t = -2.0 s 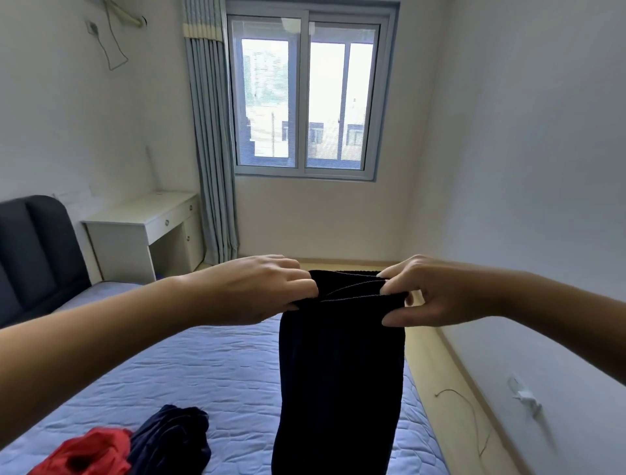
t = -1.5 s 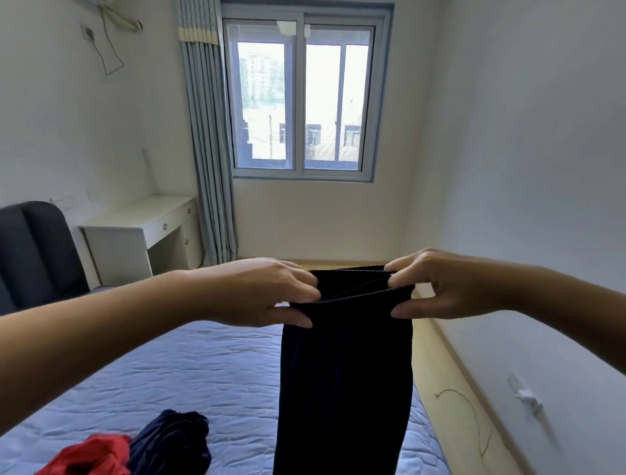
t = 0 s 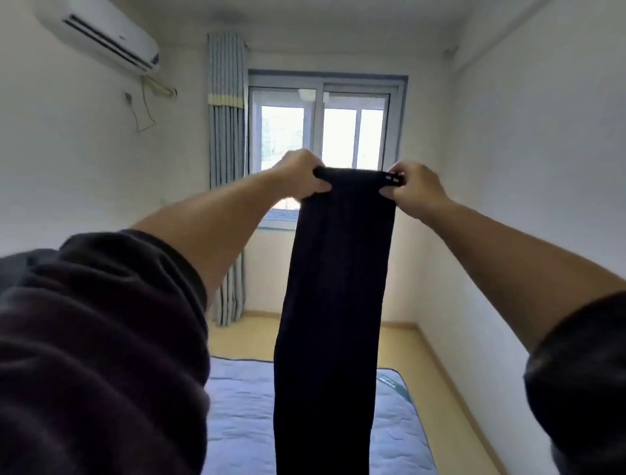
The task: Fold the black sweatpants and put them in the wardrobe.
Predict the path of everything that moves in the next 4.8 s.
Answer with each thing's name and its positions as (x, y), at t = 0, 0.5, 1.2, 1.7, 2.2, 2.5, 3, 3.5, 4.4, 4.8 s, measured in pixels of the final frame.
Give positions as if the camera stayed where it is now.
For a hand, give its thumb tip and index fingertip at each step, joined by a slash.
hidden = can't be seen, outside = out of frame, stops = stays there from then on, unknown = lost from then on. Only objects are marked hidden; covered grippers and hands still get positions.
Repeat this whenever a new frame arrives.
black sweatpants with white side stripes: (331, 328) (335, 259) (334, 327) (332, 283) (329, 426) outside outside outside outside outside
left hand: (327, 187)/(322, 186) (303, 153)/(315, 150) (316, 219)/(319, 219) (320, 146)/(323, 140) (303, 374)/(302, 361) outside outside outside outside outside
right hand: (379, 191)/(385, 180) (384, 150)/(385, 137) (373, 216)/(372, 212) (384, 148)/(389, 136) (380, 393)/(393, 382) outside outside outside outside outside

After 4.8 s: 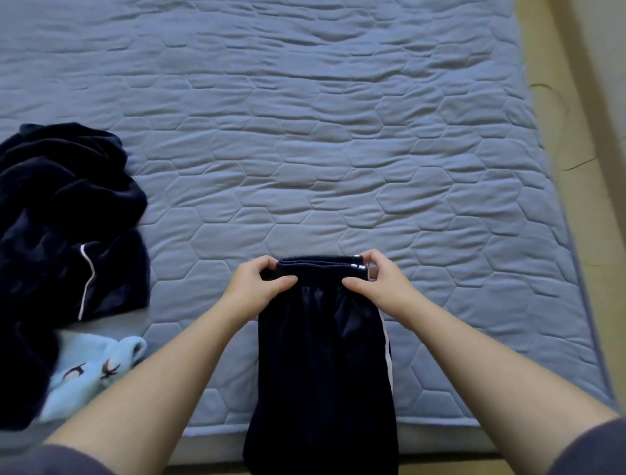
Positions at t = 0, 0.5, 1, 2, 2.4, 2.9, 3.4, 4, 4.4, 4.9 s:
black sweatpants with white side stripes: (323, 370) outside hidden (352, 275) (353, 296) (359, 350) outside (358, 302) (352, 302) (363, 330)
left hand: (295, 279)/(289, 275) outside unknown
right hand: (343, 281)/(353, 271) outside unknown

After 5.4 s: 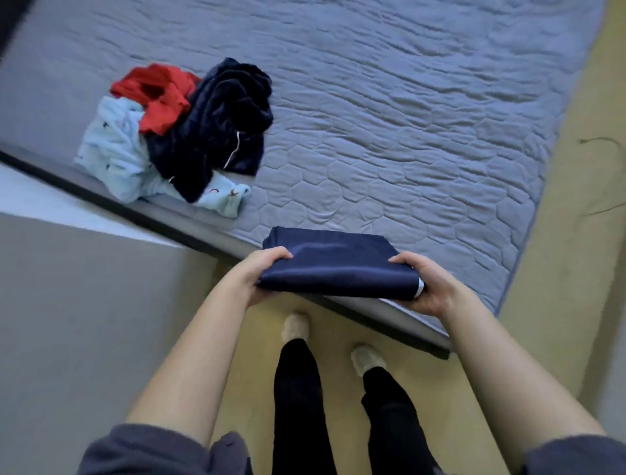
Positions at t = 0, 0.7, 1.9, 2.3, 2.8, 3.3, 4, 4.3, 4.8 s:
black sweatpants with white side stripes: (337, 264) outside hidden hidden hidden hidden hidden hidden hidden
left hand: (293, 258)/(297, 262) outside unknown
right hand: (386, 262)/(377, 265) outside unknown

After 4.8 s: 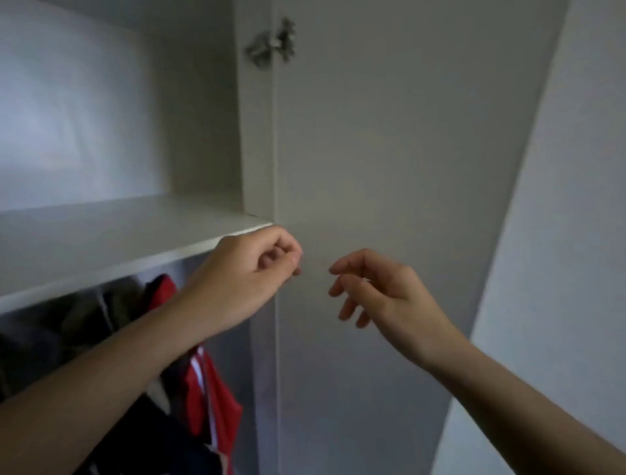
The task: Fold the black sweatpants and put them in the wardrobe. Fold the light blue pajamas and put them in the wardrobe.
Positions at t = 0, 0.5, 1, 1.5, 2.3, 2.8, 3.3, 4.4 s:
left hand: (297, 257)/(300, 261) outside unknown
right hand: (345, 281)/(331, 277) outside unknown

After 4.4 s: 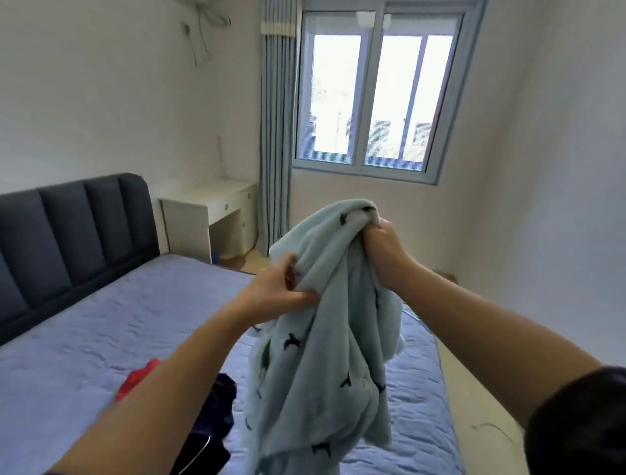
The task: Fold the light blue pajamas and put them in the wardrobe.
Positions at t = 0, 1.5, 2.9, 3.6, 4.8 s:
light blue fleece pajama top: (323, 343) (325, 440) (334, 436) (283, 410) (331, 434)
left hand: (318, 295)/(308, 272) (307, 343)/(317, 321) (314, 312)/(322, 312) (212, 351)/(210, 337) (267, 435)/(275, 433)
right hand: (354, 221)/(344, 222) (355, 306)/(348, 298) (361, 302)/(349, 316) (339, 333)/(337, 330) (350, 379)/(335, 363)

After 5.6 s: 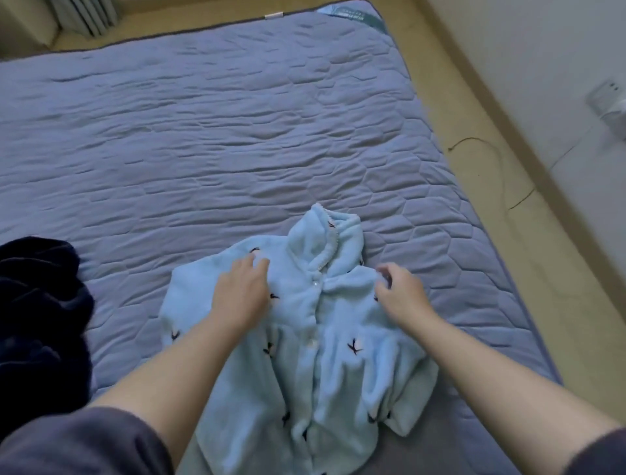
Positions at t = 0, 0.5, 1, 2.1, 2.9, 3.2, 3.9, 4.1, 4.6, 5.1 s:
light blue fleece pajama top: (298, 353) (304, 346) outside hidden hidden hidden (251, 282) (251, 282) (247, 291) (258, 311)
left hand: (259, 280)/(263, 259) (251, 268)/(246, 270) outside unknown
right hand: (380, 282)/(377, 269) (370, 275)/(372, 278) (620, 160)/outside unknown

